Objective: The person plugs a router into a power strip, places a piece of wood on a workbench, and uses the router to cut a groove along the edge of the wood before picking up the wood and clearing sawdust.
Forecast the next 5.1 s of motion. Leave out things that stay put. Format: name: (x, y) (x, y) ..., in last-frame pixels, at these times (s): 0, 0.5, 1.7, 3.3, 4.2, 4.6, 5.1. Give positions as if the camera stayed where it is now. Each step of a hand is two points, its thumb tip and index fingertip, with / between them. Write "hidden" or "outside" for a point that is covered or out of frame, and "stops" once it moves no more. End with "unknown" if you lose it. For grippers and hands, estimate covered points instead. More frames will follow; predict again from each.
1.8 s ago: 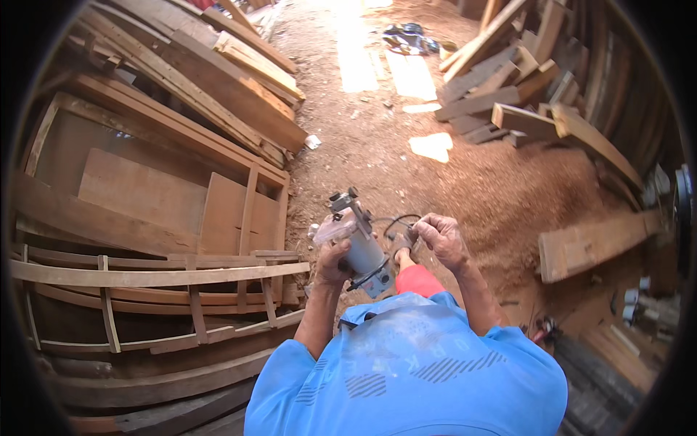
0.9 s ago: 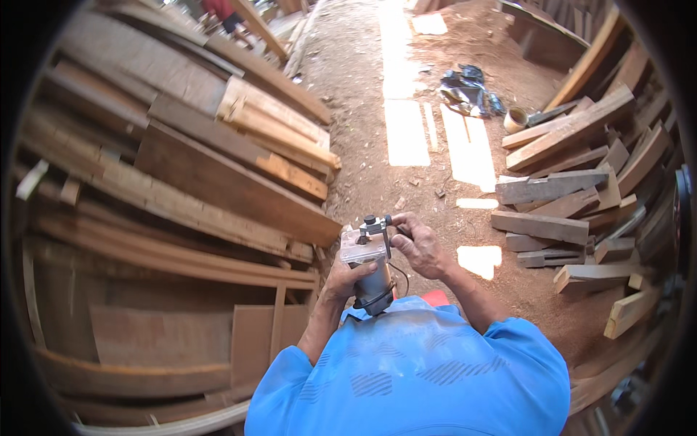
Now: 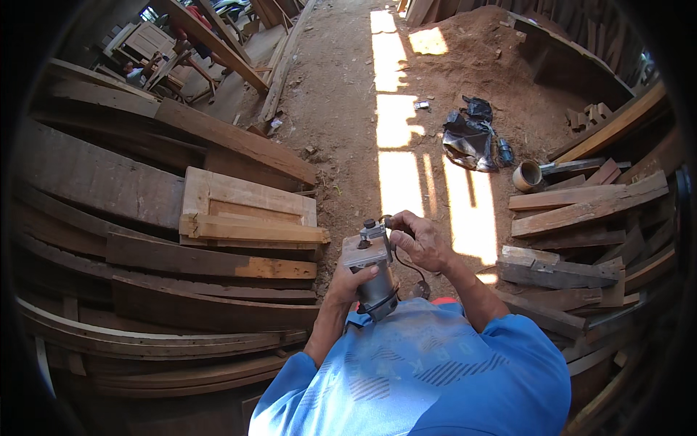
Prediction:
grey trim router with black cord: (371, 276) (358, 142) (404, 27) (532, 13) (584, 41) (590, 41) (608, 57)
left hand: (379, 271)/(380, 242) (362, 127)/(373, 122) (404, 22)/(407, 25) (532, 10)/(536, 17) (587, 41)/(587, 45) (591, 39)/(590, 41) (610, 57)/(609, 58)
right hand: (392, 233)/(392, 232) (378, 129)/(382, 131) (416, 21)/(417, 30) (556, 25)/(556, 27) (607, 59)/(605, 60) (616, 62)/(614, 63) (624, 78)/(623, 78)

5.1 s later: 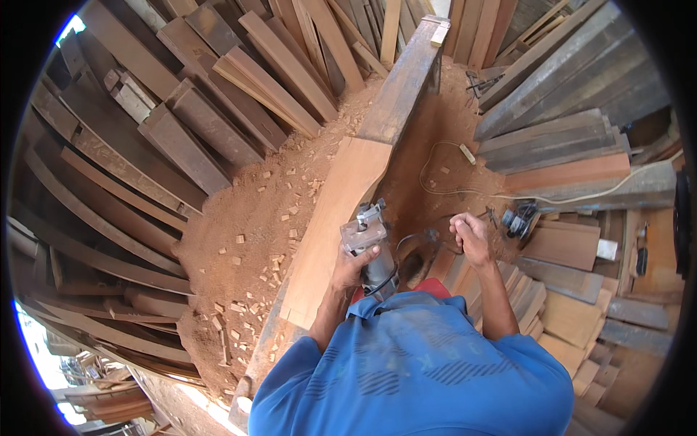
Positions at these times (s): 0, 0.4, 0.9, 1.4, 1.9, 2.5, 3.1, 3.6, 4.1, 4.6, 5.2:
grey trim router with black cord: (372, 253) (413, 149) (443, 91) (469, 92) (477, 94) (470, 125) (475, 158) (480, 179) stops
left hand: (378, 249)/(369, 225) (414, 153)/(408, 144) (444, 103)/(438, 101) (463, 106)/(457, 106) (479, 111)/(475, 112) (466, 139)/(462, 138) (471, 173)/(470, 169) (476, 193)/(476, 186) (466, 168)/(456, 172) (460, 163)/(456, 161) (464, 154)/(467, 164)
right hand: (459, 221)/(452, 224) (487, 147)/(482, 151) (506, 148)/(502, 152) (508, 168)/(506, 174) (529, 173)/(527, 178) (498, 202)/(495, 204) (476, 217)/(476, 223) (462, 220)/(473, 230) (494, 196)/(493, 201) (484, 172)/(486, 174) (474, 165)/(477, 165)

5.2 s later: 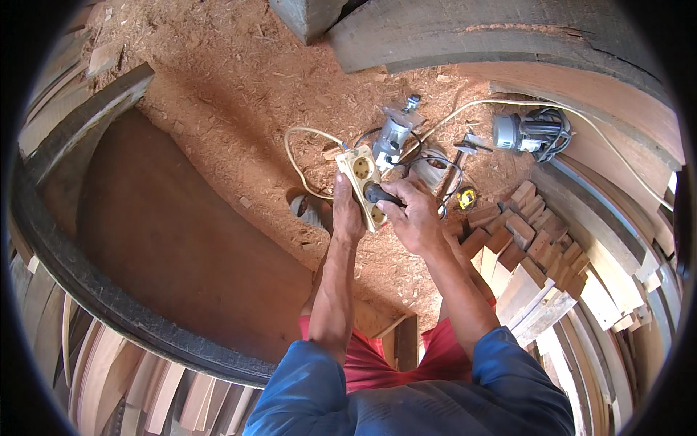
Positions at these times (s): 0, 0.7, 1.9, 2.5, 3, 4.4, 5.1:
grey trim router with black cord: (394, 133) (394, 133) (352, 144) (282, 284) (254, 381) outside outside
cream power strip: (364, 186) (351, 200) hidden (337, 148) stops
left hand: (338, 174)/(361, 160) (360, 202)/(344, 181) (372, 153)/(348, 142) (325, 271)/(307, 253) (215, 328)/(245, 295) outside (165, 344)/(211, 344)
right hand: (386, 202)/(390, 186) (370, 220)/(367, 204) (381, 220)/(387, 213) (325, 321)/(328, 257) (336, 394)/(318, 328) outside outside

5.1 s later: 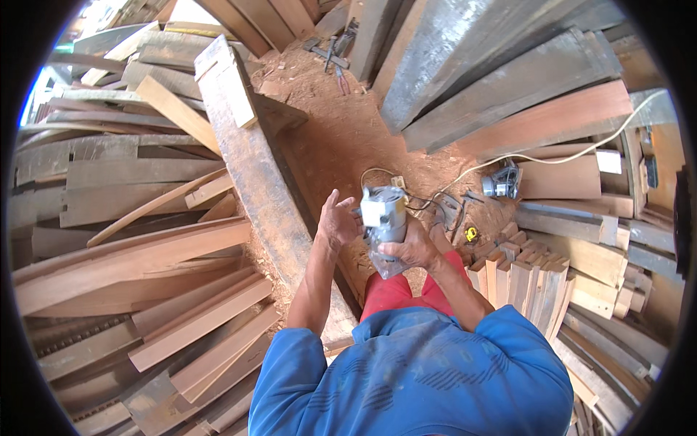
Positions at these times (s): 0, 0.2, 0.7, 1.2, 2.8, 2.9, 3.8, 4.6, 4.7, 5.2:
grey trim router with black cord: (384, 227) (383, 244) (391, 133) (401, 121) (302, 44) (303, 46) (306, 66) (246, 46) (239, 48) (232, 52)
left hand: (336, 187)/(360, 194) (357, 163)/(364, 169) (418, 250)/(421, 234) (373, 207)/(322, 63) (269, 39)/(276, 27) (271, 43)/(277, 29) (223, 82)/(214, 83) (264, 131)/(241, 121) stops
right hand: (382, 248)/(378, 213) (383, 262)/(377, 231) (372, 164)/(380, 124) (373, 174)/(379, 109) (295, 73)/(309, 39) (296, 75)/(310, 41) (297, 81)/(301, 65) (237, 56)/(244, 39) (229, 57)/(236, 40) (226, 63)/(226, 49)

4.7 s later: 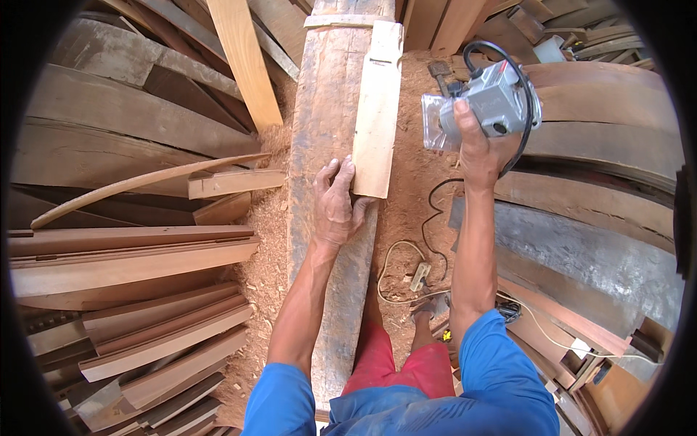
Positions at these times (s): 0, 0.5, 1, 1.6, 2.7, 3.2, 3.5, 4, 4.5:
grey trim router with black cord: (487, 107) (443, 70) (430, 67) (422, 63) (416, 52) (423, 85) (422, 81) stops
short pale wood piece: (377, 111) (382, 124) (384, 127) (385, 128) (384, 127) (383, 129) stops
right hand: (462, 100)/(486, 79) (416, 73)/(435, 51) (402, 65)/(422, 43) (392, 61)/(411, 42) (384, 36)/(411, 13) (386, 89)/(413, 66) (375, 92)/(414, 67) (378, 110)/(400, 91) (382, 118)/(394, 101)

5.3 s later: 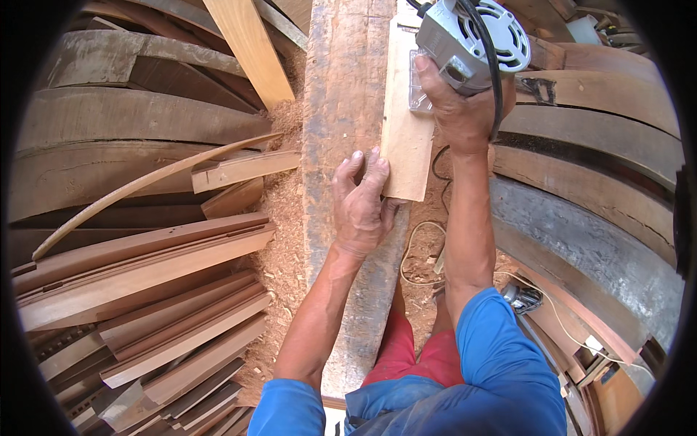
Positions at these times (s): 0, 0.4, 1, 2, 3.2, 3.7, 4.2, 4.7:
grey trim router with black cord: (468, 49) (463, 21) (475, 75) (463, 21) (466, 78) (459, 23) (451, 200) (455, 158)
short pale wood piece: (407, 109) (410, 108) (406, 110) (407, 108) (401, 109) (404, 108) (403, 96) (403, 92)
left hand: (398, 196)/(386, 161) (396, 194)/(385, 158) (398, 196)/(385, 159) (397, 195)/(380, 161) (395, 192)/(380, 159) (394, 190)/(377, 160) (373, 191)/(378, 160) (372, 190)/(379, 161)
right hand: (417, 61)/(458, 34) (419, 11)/outside (420, 87)/(461, 61) (417, 29)/outside (403, 99)/(461, 67) (409, 38)/(442, 17) (395, 218)/(442, 161) (390, 178)/(448, 124)

